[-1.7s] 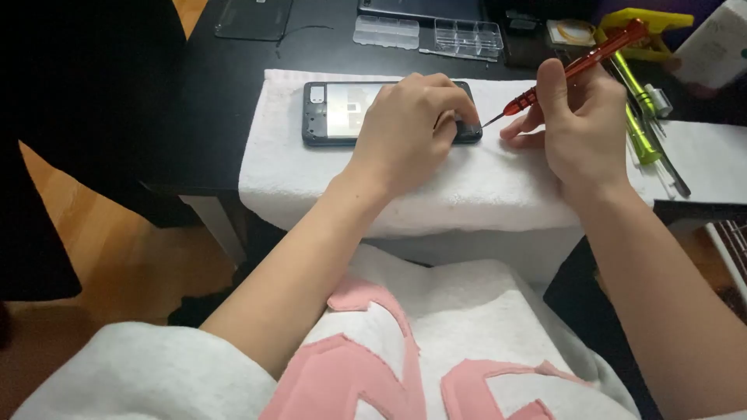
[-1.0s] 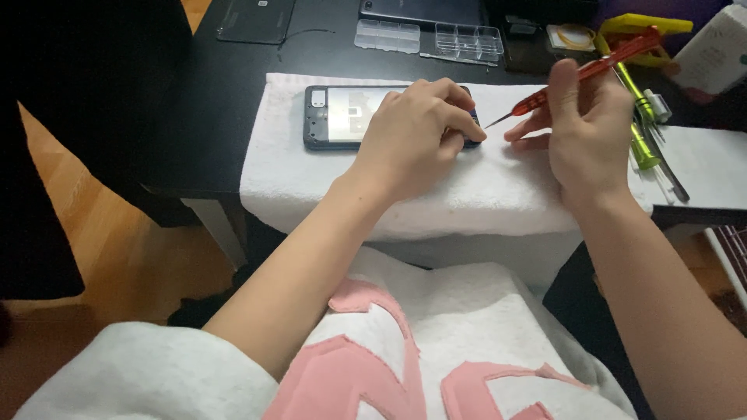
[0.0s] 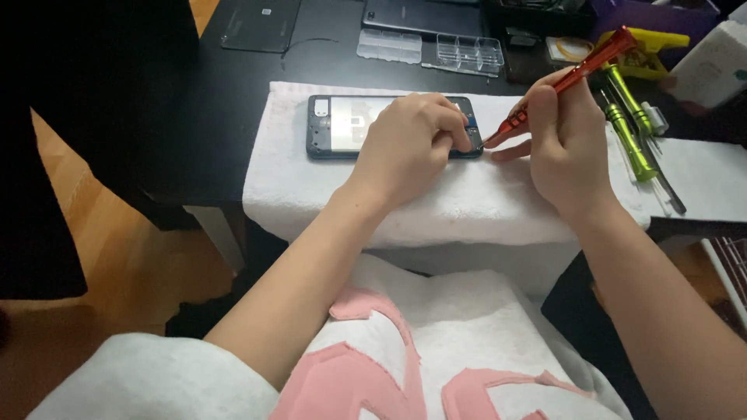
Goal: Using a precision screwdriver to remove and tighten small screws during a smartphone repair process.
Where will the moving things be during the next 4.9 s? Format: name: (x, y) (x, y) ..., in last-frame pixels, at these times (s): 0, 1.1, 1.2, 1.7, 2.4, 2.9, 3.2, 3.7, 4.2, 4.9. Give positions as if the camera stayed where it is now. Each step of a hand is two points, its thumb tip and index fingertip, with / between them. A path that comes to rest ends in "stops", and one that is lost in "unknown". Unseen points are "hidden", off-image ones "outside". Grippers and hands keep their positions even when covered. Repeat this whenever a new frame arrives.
red precision screwdriver: (556, 90) (515, 70) (513, 69) (519, 76) (524, 84) (524, 77) (518, 83) (515, 86) (503, 79) (497, 77)
left hand: (440, 137)/(466, 154) (499, 137)/(486, 131) (492, 140)/(481, 135) (483, 135)/(480, 147) (480, 151)/(479, 142) (486, 147)/(487, 141) (482, 151)/(475, 145) (485, 148)/(476, 149) (488, 150)/(480, 144) (486, 142)/(481, 138)
right hand: (535, 87)/(527, 102) (469, 86)/(497, 114) (467, 78)/(501, 111) (494, 105)/(507, 102) (495, 112)/(486, 67) (485, 95)/(506, 93) (487, 86)/(508, 108) (475, 75)/(479, 89) (512, 76)/(484, 74) (475, 79)/(499, 83)

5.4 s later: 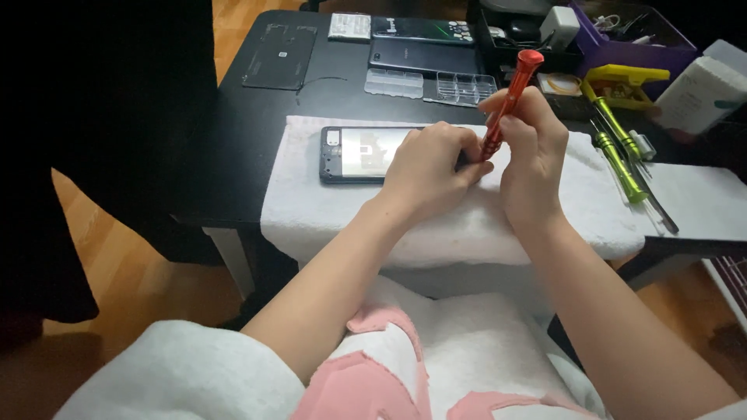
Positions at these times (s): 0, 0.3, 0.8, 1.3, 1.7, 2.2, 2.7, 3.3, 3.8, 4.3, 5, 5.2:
right hand: (505, 112)/(487, 113) (507, 114)/(484, 117) (499, 106)/(485, 105) (497, 104)/(496, 121) (482, 100)/(497, 129) (481, 98)/(498, 132) (484, 100)/(493, 119) (507, 110)/(501, 85) (480, 103)/(505, 111) (479, 102)/(501, 113) (499, 110)/(480, 107) (500, 108)/(486, 108)

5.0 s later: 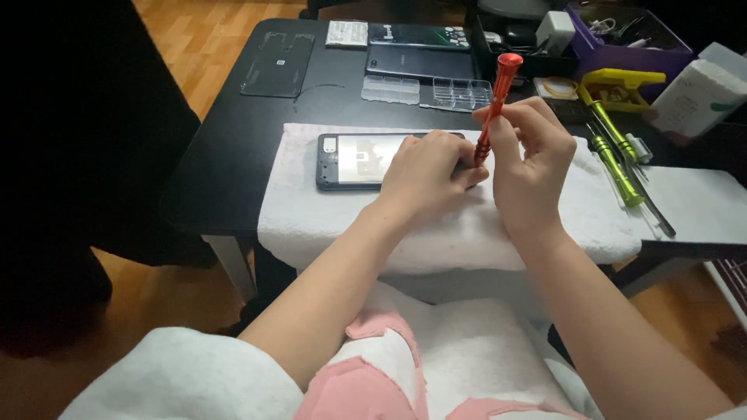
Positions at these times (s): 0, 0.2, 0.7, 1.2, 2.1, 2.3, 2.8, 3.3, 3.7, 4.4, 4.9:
red precision screwdriver: (491, 119) (496, 119) (498, 118) (496, 119) (501, 123) (510, 124) (498, 122) (498, 121) (503, 122) (504, 122) (498, 118)
left hand: (480, 177)/(475, 182) (483, 175)/(478, 171) (488, 175)/(477, 167) (481, 174)/(474, 172) (479, 175)/(479, 177) (481, 174)/(480, 179) (478, 171)/(479, 177) (480, 173)/(481, 177) (491, 173)/(482, 162) (484, 171)/(479, 175) (474, 166)/(472, 181)
right hand: (493, 116)/(475, 114) (494, 114)/(480, 114) (492, 117)/(482, 116) (485, 114)/(480, 122) (484, 113)/(487, 131) (488, 107)/(493, 133) (492, 122)/(479, 105) (481, 116)/(481, 123) (478, 116)/(490, 137) (485, 142)/(478, 118) (477, 140)/(486, 137)

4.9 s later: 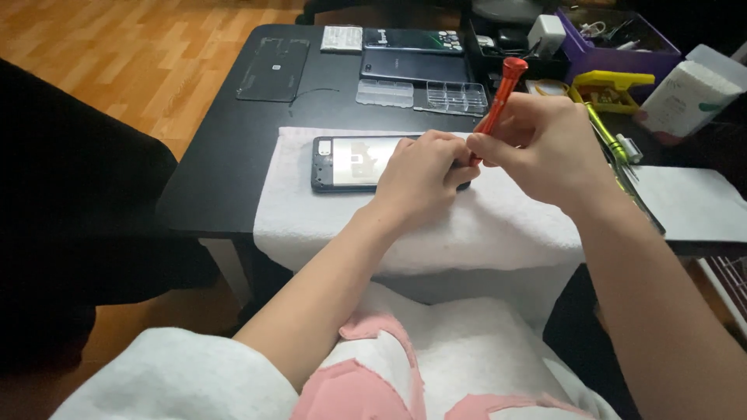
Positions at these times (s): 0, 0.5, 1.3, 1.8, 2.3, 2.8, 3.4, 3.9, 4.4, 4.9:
red precision screwdriver: (490, 120) (525, 90) (477, 95) (478, 96) (480, 93) (486, 92) (492, 92) (490, 90) (490, 90) (520, 120)
left hand: (468, 167)/(466, 182) (457, 141)/(460, 140) (415, 137)/(421, 139) stops
right hand: (469, 142)/(478, 138) (496, 91)/(505, 100) (465, 93)/(464, 89) (465, 92)/(464, 91) (469, 89)/(469, 89) (474, 87)/(475, 87) (482, 87)/(484, 88) (480, 86)/(482, 87) (480, 86)/(483, 86) (506, 111)/(504, 114)

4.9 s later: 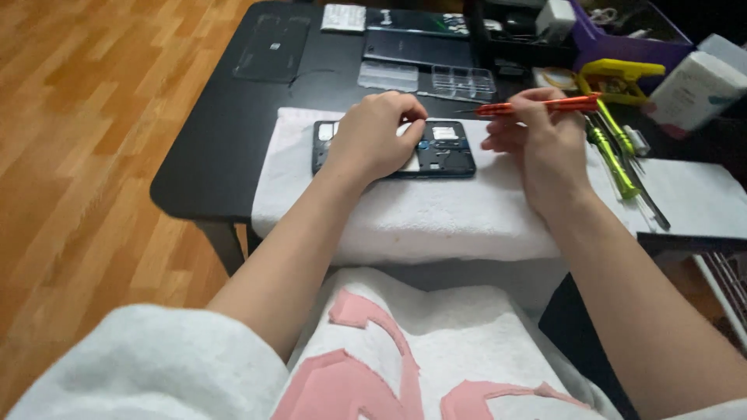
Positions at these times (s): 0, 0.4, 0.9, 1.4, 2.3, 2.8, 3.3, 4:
red precision screwdriver: (529, 107) (507, 111) (505, 111) (502, 113) (503, 113) (517, 111) (498, 74) (489, 71)
left hand: (419, 123)/(426, 122) (396, 119)/(424, 118) (385, 130)/(436, 111) (394, 124)/(440, 118) (394, 126)/(440, 118) (398, 126)/(437, 124) (398, 119)/(427, 129) (401, 118)/(420, 124)
right hand: (514, 97)/(512, 101) (490, 101)/(488, 105) (488, 105)/(493, 110) (486, 104)/(484, 106) (486, 104)/(485, 105) (502, 103)/(499, 101) (483, 68)/(477, 87) (473, 74)/(473, 85)

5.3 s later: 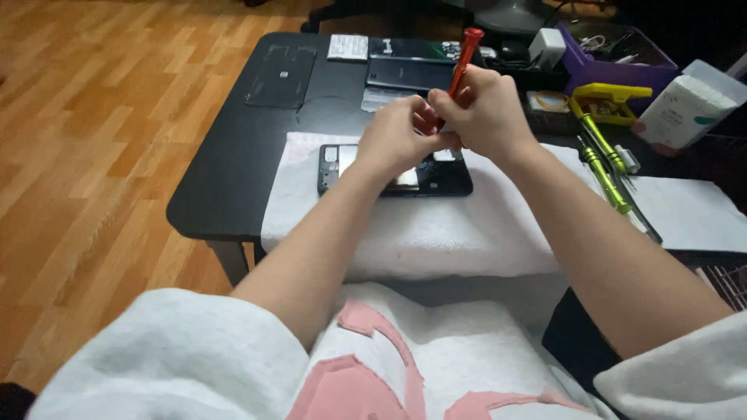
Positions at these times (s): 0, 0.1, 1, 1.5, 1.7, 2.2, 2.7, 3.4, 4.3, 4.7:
red precision screwdriver: (453, 91) (451, 91) (435, 96) (442, 104) (432, 95) (450, 96) (450, 92) (443, 92) (449, 92) (450, 94)
left hand: (463, 143)/(438, 131) (459, 133)/(441, 129) (429, 142)/(435, 132) (426, 133)/(440, 127) (432, 128)/(434, 123) (437, 139)/(426, 83) (434, 135)/(429, 86) (439, 137)/(429, 93) (440, 136)/(435, 100) (443, 138)/(436, 98)
right hand: (433, 94)/(442, 103) (430, 92)/(441, 105) (436, 114)/(427, 96) (423, 119)/(436, 97) (429, 111)/(426, 90) (432, 110)/(446, 102) (428, 113)/(435, 105) (441, 108)/(435, 81) (433, 111)/(435, 93) (441, 107)/(442, 76)

